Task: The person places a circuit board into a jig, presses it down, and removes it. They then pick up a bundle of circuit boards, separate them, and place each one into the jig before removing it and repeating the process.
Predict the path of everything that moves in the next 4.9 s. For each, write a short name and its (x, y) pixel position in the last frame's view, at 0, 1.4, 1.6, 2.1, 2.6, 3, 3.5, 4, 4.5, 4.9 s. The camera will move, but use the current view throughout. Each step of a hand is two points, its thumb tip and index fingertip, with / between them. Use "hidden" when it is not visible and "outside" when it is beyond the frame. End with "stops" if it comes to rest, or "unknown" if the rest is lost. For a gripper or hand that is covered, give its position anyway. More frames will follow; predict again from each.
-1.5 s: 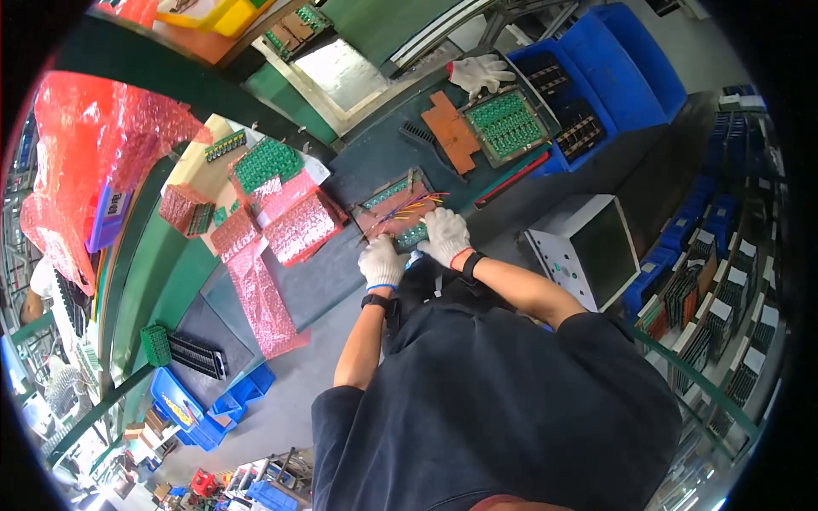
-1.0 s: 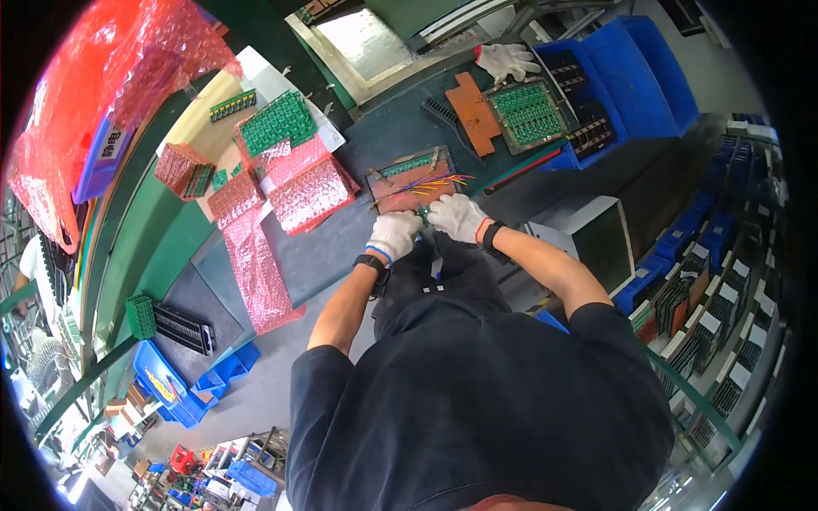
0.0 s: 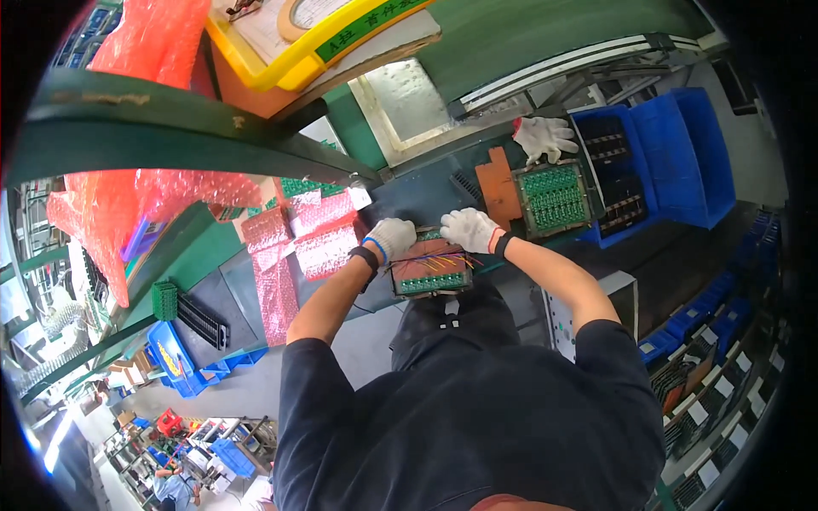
brown cover plate: (429, 268) (429, 268) (433, 268) (430, 278) (513, 211) (496, 193) stops
brown cover plate: (428, 250) (428, 250) (428, 250) (428, 250) (428, 250) (428, 250) (428, 250) (502, 195) stops
left hand: (408, 236)/(403, 237) (406, 268)/(406, 266) (407, 262)/(412, 264) (401, 273)/(400, 277) (418, 232)/(414, 231) (411, 248)/(405, 246) (412, 254)/(408, 244) (462, 199)/(459, 181) (399, 285)/(389, 276) (402, 268)/(399, 262)
right hand: (453, 240)/(452, 234) (465, 266)/(468, 263) (465, 265)/(467, 263) (473, 264)/(475, 259) (526, 244)/(524, 234) (501, 224)/(502, 222) (495, 232)/(495, 223) (500, 211)/(500, 204) (494, 231)/(495, 209) (468, 261)/(461, 246)

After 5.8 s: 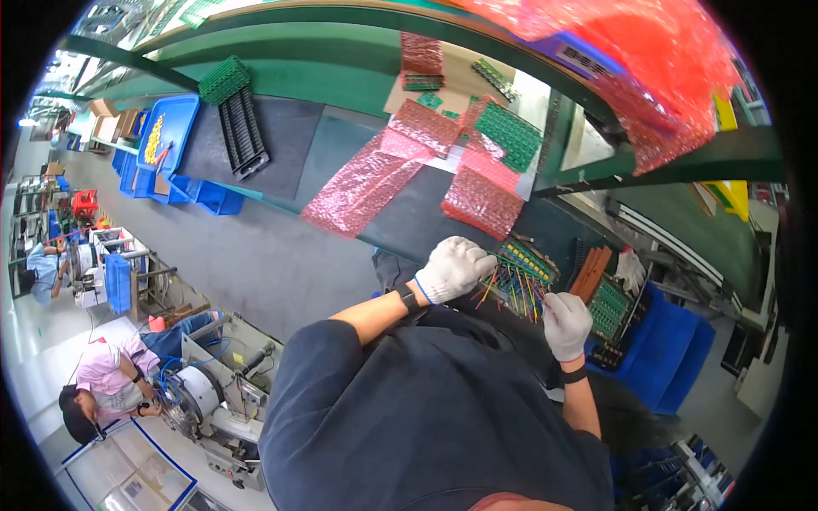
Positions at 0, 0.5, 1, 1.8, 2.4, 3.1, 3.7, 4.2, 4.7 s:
circuit board with colored wires: (518, 290) (332, 171) (298, 143) stops
narrow circuit board with yellow components: (529, 261) (529, 261) (529, 261) (529, 261) (529, 261) (529, 261) (533, 260) (542, 266) (467, 227)
left hand: (488, 271)/(488, 265) (309, 163)/(307, 163) (277, 122)/(276, 117) (254, 201)/(251, 200) (390, 231)/(391, 230) (512, 246)/(508, 245) (511, 250)/(510, 248) (529, 250)/(530, 245) (438, 216)/(431, 195)
right hand: (552, 305)/(554, 297) (358, 172)/(355, 165) (321, 125)/(325, 119) (427, 251)/(432, 251) (429, 238)/(430, 235) (534, 285)/(546, 273) (541, 280)/(548, 275) (555, 281)/(558, 277) (493, 263)/(501, 256)

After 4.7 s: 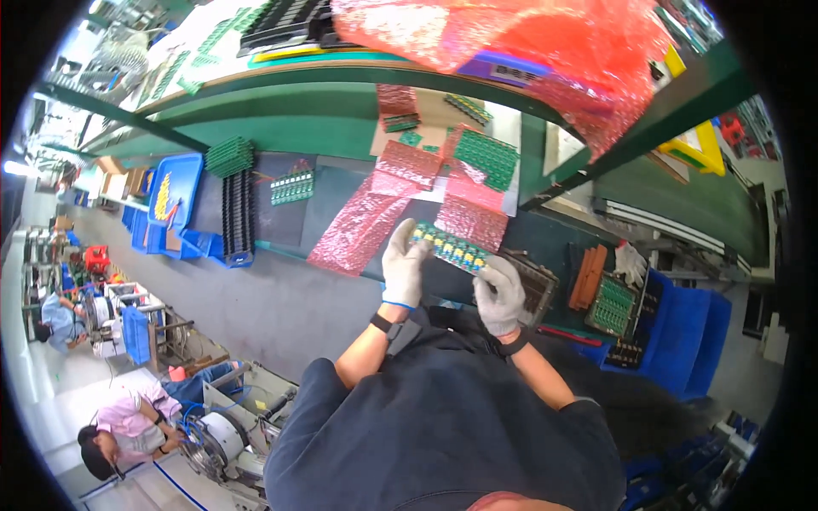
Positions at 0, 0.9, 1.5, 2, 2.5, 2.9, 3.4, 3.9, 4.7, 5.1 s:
narrow circuit board with yellow components: (451, 248) (346, 191) (348, 184) (341, 182) stops
small green slotted circuit board: hidden hidden hidden hidden (401, 166) (411, 164) (412, 155) (391, 218) (400, 238) (392, 250)
black brush: (570, 266) (570, 266) (570, 266) (570, 266) (570, 266) (570, 266) (570, 266) (567, 283) (532, 330) (530, 320)
long pink bubble wrap strip: (371, 211) (371, 211) (394, 220) (393, 221) (395, 225) (400, 227) (399, 217) stops
left hand: (424, 243)/(416, 225) (328, 196)/(330, 188) (340, 192)/(322, 181) (395, 187)/(404, 157) (383, 159)/(400, 145) (396, 168)/(401, 150) (398, 178)/(401, 139) (394, 240)/(369, 209) (412, 261)/(397, 241) (486, 278)/(486, 270)
right hand: (482, 278)/(486, 270) (378, 208)/(379, 204) (407, 258)/(409, 249) (391, 278)/(388, 265) (397, 270)/(397, 264) (406, 278)/(408, 274) (556, 312)/(562, 313) (554, 316)/(557, 315) (518, 337)/(516, 337) (525, 346)/(522, 342)

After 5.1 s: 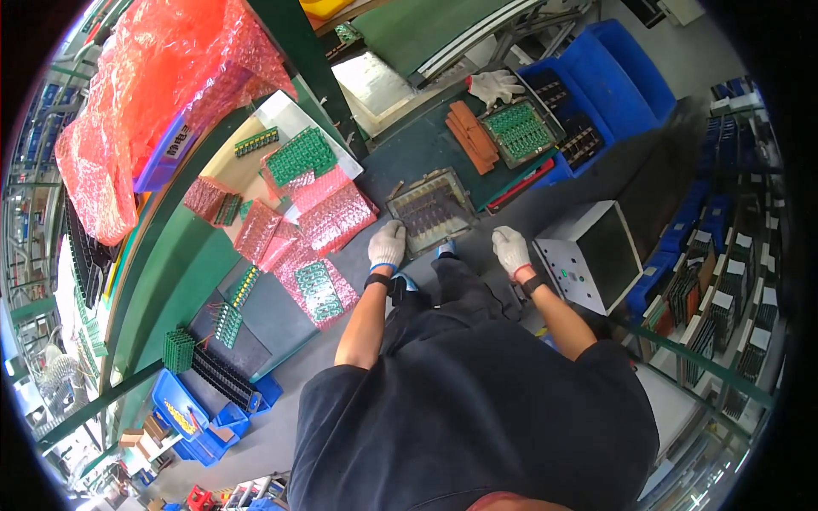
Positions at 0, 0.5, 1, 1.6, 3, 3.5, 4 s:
black brush: (467, 220) (491, 233) (503, 171) (453, 148) (418, 158) stops
left hand: (403, 229)/(399, 222) (401, 229)/(396, 227) (395, 232)/(392, 239) (405, 240)/(401, 240) (336, 284)/(327, 290) (339, 288)/(316, 292) (315, 298)/(297, 302)
right hand: (489, 238)/(486, 238) (524, 227)/(523, 229) (543, 189)/(536, 190) (485, 168)/(479, 166) (350, 180)/(344, 165) (309, 174)/(295, 152) (321, 159)/(302, 135)

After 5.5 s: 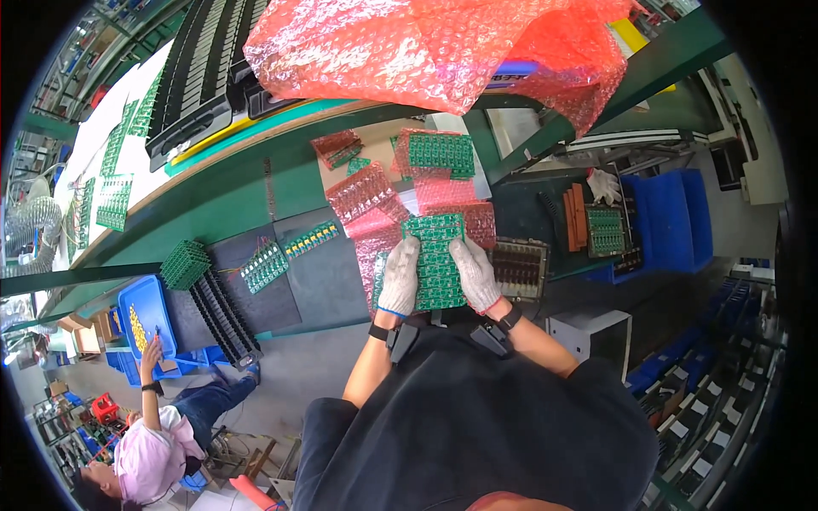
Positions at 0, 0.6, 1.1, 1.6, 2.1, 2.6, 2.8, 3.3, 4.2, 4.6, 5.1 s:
large green circuit board panel: (436, 261) (431, 263) (433, 266) (436, 283) (445, 282) (451, 285) (452, 285) (450, 282) (452, 271) (446, 261) (449, 261)
left hand: (413, 241)/(419, 238) (408, 244)/(414, 240) (409, 254)/(409, 241) (405, 254)/(405, 236) (413, 264)/(420, 237) (418, 263)/(427, 238) (421, 261)/(427, 238) (423, 248)/(427, 237) stops
right hand: (454, 242)/(441, 235) (454, 243)/(442, 236) (454, 245)/(440, 243) (458, 248)/(444, 244) (468, 250)/(457, 240) (476, 251)/(466, 238) (476, 253)/(466, 238) (472, 249)/(464, 235) (474, 238)/(463, 234) (469, 244)/(454, 243) (472, 244)/(453, 240)

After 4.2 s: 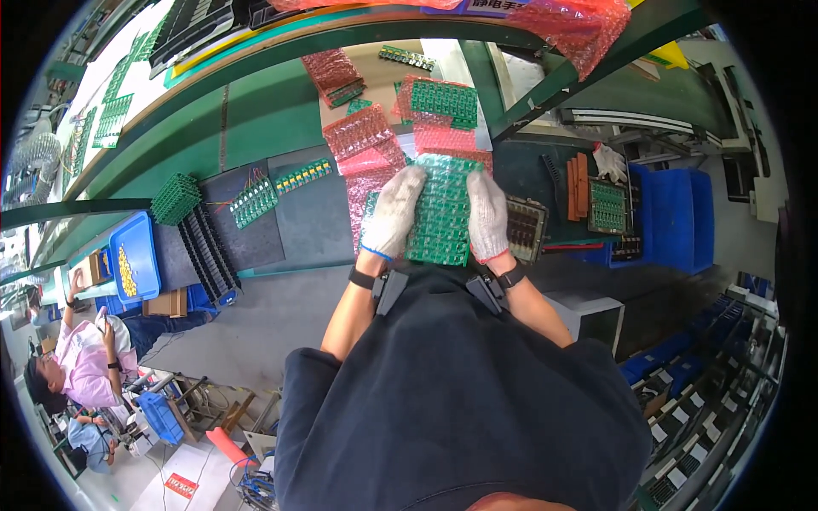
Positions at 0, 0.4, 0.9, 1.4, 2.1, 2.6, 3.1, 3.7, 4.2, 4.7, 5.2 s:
small green slotted circuit board: (371, 215) (371, 215) (371, 215) (371, 215) (371, 215) (371, 215) (371, 215) (377, 220) (374, 216) (379, 226) (459, 240)
large green circuit board panel: (442, 210) (436, 195) (439, 196) (451, 207) (482, 201) (448, 105) (449, 108) (442, 103) stops
narrow green circuit board strip: hidden hidden hidden hidden (551, 221) (508, 220) (509, 216) stops
left hand: (416, 178)/(421, 177) (415, 180)/(422, 184) (415, 184)/(422, 184) (427, 192)/(434, 193) (482, 196)/(475, 187) (434, 99)/(425, 98) (437, 101)/(430, 93) (400, 243)/(366, 226) (390, 239)/(352, 225) (369, 229)/(364, 231) (437, 244)/(435, 239)
right hand: (469, 179)/(458, 176) (462, 180)/(447, 180) (465, 182)/(447, 178) (476, 193)/(458, 191) (555, 208)/(544, 209) (504, 218)/(503, 218) (504, 216)/(499, 211) (505, 217)/(503, 205) (503, 223)/(507, 209) (505, 241)/(506, 225) (481, 232)/(463, 235)

